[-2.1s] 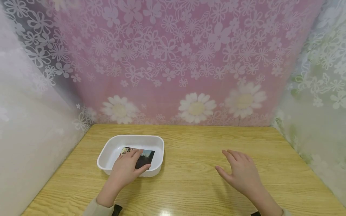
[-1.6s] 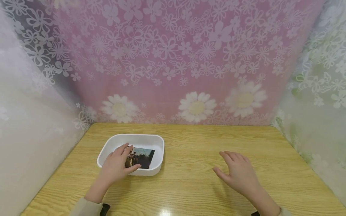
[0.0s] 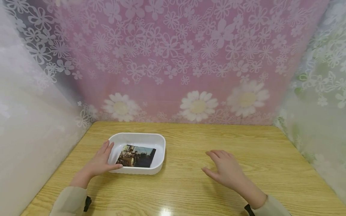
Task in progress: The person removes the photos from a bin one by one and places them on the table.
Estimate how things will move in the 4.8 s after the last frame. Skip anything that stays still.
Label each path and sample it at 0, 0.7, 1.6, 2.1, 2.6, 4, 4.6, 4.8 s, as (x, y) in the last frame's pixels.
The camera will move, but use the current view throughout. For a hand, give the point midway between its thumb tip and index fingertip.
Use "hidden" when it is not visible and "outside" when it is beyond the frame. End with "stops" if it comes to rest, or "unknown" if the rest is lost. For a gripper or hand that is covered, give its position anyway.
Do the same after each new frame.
right hand: (207, 160) (182, 151) (151, 151) (147, 153) (148, 155) (145, 152) (147, 146) (150, 143)

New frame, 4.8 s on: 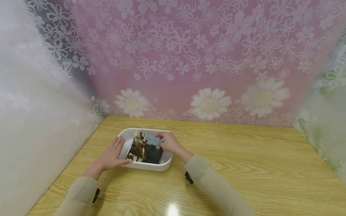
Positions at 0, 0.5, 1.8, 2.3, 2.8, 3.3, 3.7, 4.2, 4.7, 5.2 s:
photo of a harbor scene with blue sky: (146, 148) (162, 134) (191, 146) (190, 148) stops
photo of a dancing couple: (136, 159) (136, 159) (136, 159) (136, 159) (136, 159) (136, 159) (136, 159) (136, 159) (145, 152) (144, 151)
right hand: (160, 140) (179, 134) (206, 152) (205, 157) (200, 148) (181, 140) (163, 144) (157, 154) stops

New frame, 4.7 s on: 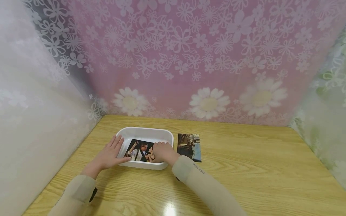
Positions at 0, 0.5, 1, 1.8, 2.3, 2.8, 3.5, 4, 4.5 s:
photo of a dancing couple: (143, 151) (143, 150) (143, 149) (143, 148) (144, 148) (146, 150) (158, 135) (190, 134) (219, 142)
right hand: (158, 155) (157, 152) (157, 146) (156, 141) (159, 140) (161, 140) (177, 135) (207, 141) (232, 150)

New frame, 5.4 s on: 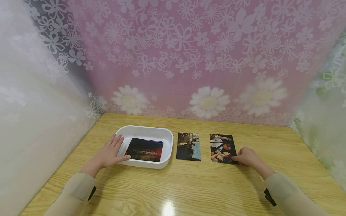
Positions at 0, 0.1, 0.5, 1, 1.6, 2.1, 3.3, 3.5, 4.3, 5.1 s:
right hand: (239, 160) (238, 161) (237, 160) (229, 151) (189, 141) (160, 140) (154, 153) (155, 152) (156, 144) (159, 141)

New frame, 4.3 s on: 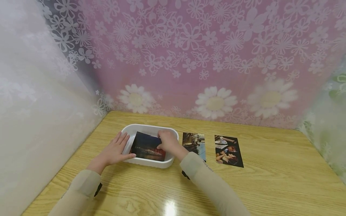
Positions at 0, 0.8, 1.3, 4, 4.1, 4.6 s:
dark photo of a ship at night: (149, 147) (151, 147) (153, 140) hidden (265, 154) (265, 154)
right hand: (161, 143) (165, 141) (169, 135) unknown

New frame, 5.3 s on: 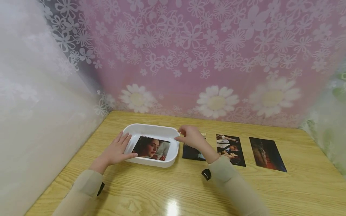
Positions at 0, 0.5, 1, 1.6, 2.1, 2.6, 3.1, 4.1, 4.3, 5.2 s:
close-up photo of a woman's face: (151, 148) (151, 148) (151, 148) (151, 148) (150, 149) (150, 147) (152, 144) (188, 146) (194, 163) (196, 181)
right hand: (180, 136) (166, 141) (160, 151) (163, 152) (163, 151) (163, 149) (165, 137) (201, 153) (205, 171) (208, 193)

